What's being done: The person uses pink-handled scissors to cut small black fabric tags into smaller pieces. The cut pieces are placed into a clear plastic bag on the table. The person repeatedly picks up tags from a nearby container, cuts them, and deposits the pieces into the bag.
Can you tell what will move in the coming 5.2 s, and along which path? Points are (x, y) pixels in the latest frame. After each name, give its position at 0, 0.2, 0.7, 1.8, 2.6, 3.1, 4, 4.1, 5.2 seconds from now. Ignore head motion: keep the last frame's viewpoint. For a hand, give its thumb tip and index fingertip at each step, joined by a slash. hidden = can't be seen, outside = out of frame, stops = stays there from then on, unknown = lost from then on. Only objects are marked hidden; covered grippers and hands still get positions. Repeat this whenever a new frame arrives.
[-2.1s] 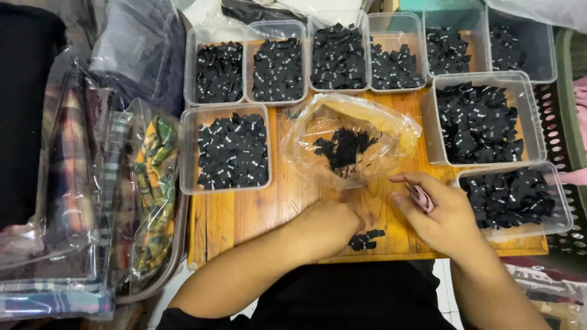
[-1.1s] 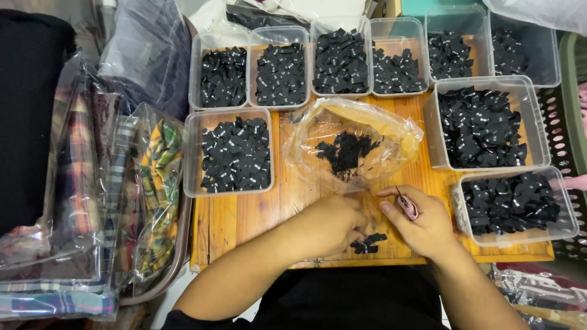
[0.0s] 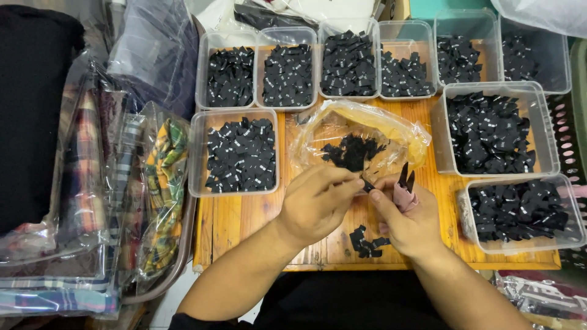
pink-handled thread scissors: (405, 191) (406, 188) (396, 193) (397, 181) (378, 193) (377, 193) (375, 193) (376, 193) (370, 189)
small black fabric tag: (368, 186) (367, 174) (360, 177) stops
left hand: (353, 181)/(364, 182) (351, 178)/(361, 165) (360, 181)/(357, 175) (361, 177)/(363, 172) (362, 179)/(362, 174) stops
right hand: (374, 194)/(372, 192) (375, 184)/(373, 183) (361, 184)/(361, 181) (379, 187)/(370, 182) (378, 195)/(371, 197) (377, 194)/(368, 196) (376, 192)/(368, 199) stops

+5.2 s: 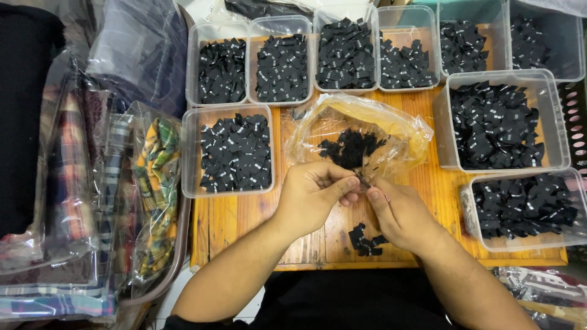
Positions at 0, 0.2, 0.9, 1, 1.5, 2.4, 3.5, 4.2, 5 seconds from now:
pink-handled thread scissors: (369, 187) (369, 187) (391, 179) (395, 179) (395, 192) (407, 195) (406, 188) (412, 187) (408, 184)
small black fabric tag: (357, 176) (357, 176) (350, 170) (350, 171) (256, 166) hidden hidden hidden hidden
left hand: (358, 179)/(358, 176) (357, 179)/(359, 176) (333, 162)/(353, 163) (334, 163)/(353, 162) (289, 156)/(292, 153) (357, 233)/(360, 231) (363, 232)/(361, 229) (374, 190)/(380, 190) (372, 185)/(380, 179)
right hand: (376, 188)/(369, 200) (375, 187)/(371, 201) (399, 177)/(382, 201) (406, 180)/(385, 200) (403, 196)/(395, 212) (424, 193)/(399, 203) (417, 184)/(391, 198) (389, 194)/(380, 187) (374, 191)/(376, 184)

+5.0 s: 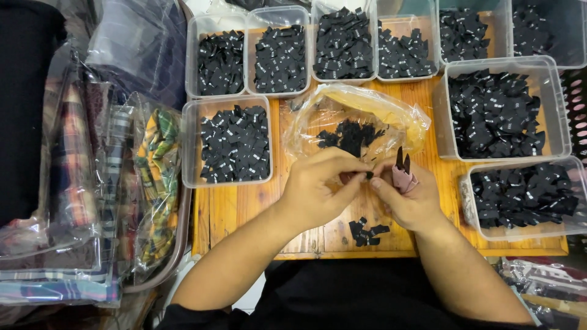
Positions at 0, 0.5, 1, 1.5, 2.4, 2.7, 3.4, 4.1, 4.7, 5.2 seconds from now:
pink-handled thread scissors: (403, 173) (403, 171) (398, 169) (373, 175) stops
small black fabric tag: (369, 175) (369, 170) (360, 160) (352, 156) (353, 160) stops
left hand: (364, 172)/(371, 166) (363, 170)/(366, 157) (354, 160)/(359, 155) (347, 158)/(351, 154) (351, 161)/(353, 159) stops
right hand: (369, 181)/(371, 173) (371, 175)/(371, 171) (381, 172)/(373, 164) (370, 179)/(368, 183) (368, 178)/(364, 179) (370, 177)/(365, 179) (374, 176)/(366, 179) (371, 175)/(363, 179) (367, 177)/(363, 181) (376, 173)/(367, 186)

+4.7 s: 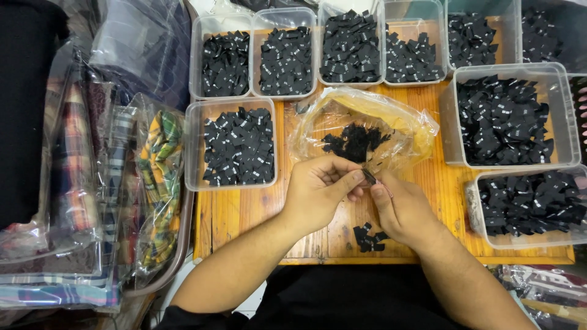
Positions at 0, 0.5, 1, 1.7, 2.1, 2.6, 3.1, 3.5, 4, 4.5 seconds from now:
pink-handled thread scissors: (375, 182) (379, 180) (374, 181) (407, 174) (405, 179) (389, 186) (401, 178) (406, 180) stops
small black fabric tag: (361, 171) (361, 168) (361, 170) (365, 177) (364, 181) (365, 174) (363, 173) (369, 182) (373, 180) (375, 183)
left hand: (361, 173)/(363, 168) (360, 171)/(362, 168) (362, 174)/(362, 171) (365, 182)/(370, 170) (363, 184)/(366, 157) (363, 178)/(361, 145) (357, 177)/(358, 145) (366, 185)/(365, 154) (367, 181)/(368, 176) (371, 184)/(372, 180)
right hand: (374, 183)/(369, 186) (383, 179)/(373, 191) (379, 182)/(369, 190) (385, 177)/(381, 177) (374, 184)/(375, 178) (365, 194)/(365, 189) (371, 187)/(370, 185) (372, 186)/(373, 184) (382, 181)/(379, 179) (380, 182)/(379, 183)

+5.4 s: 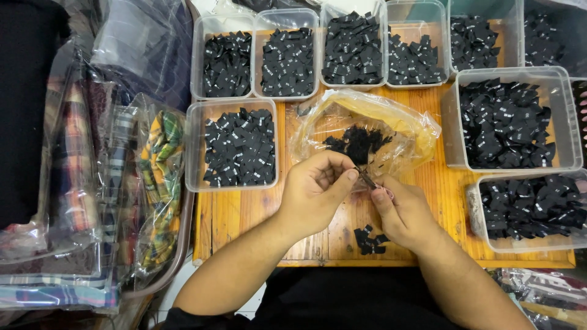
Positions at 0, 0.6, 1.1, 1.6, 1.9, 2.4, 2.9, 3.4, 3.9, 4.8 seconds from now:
pink-handled thread scissors: (376, 187) (376, 187) (379, 185) (379, 186) (377, 187) (375, 188) (371, 184) (398, 180) (390, 181) (389, 185)
small black fabric tag: (356, 169) (357, 169) (358, 169) (362, 173) (362, 174) (362, 175) (360, 175) (362, 169) (352, 164) (309, 134)
left hand: (353, 169)/(354, 165) (357, 171)/(358, 168) (355, 169)/(357, 165) (364, 175)/(363, 174) (365, 177)/(365, 176) (363, 181)/(364, 178) (358, 180)/(361, 177) (354, 175)/(359, 164) (338, 164)/(352, 154) (305, 143)/(307, 130)
right hand: (377, 186)/(368, 193) (375, 185)/(368, 193) (380, 184)/(373, 194) (380, 186)/(372, 193) (379, 188)/(372, 194) (376, 187)/(374, 197) (377, 186)/(374, 201) (389, 186)/(378, 179) (389, 190)/(390, 182) (387, 193)/(396, 142)

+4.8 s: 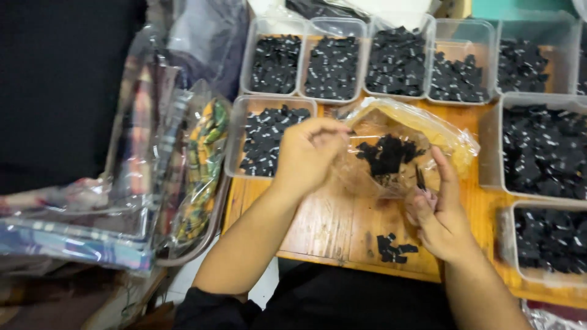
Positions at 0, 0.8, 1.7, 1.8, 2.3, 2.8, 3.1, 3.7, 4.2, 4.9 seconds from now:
pink-handled thread scissors: (424, 192) (427, 193) (454, 192) (454, 193) (450, 195) (436, 197) (438, 196) (459, 194) (452, 188) (420, 193)
small black fabric tag: hidden hidden (383, 232) (384, 231) (393, 217) (404, 201) (405, 201) (417, 178) (410, 170) (412, 174)
left hand: (345, 141)/(349, 129) (266, 82)/(271, 75) (386, 243)/(393, 240) (388, 243)/(394, 238) (396, 235)/(404, 234) (398, 205)/(403, 194) (410, 212)/(408, 185) (416, 181)/(419, 173) (405, 170)/(409, 163) (409, 177)/(413, 171)
right hand: (420, 199)/(436, 150) (418, 201)/(423, 157) (465, 204)/(445, 160) (466, 204)/(445, 160) (420, 204)/(429, 172) (406, 205)/(403, 193) (403, 204)/(407, 199) (428, 187)/(424, 184) (435, 187)/(426, 178) (425, 193)/(408, 198)

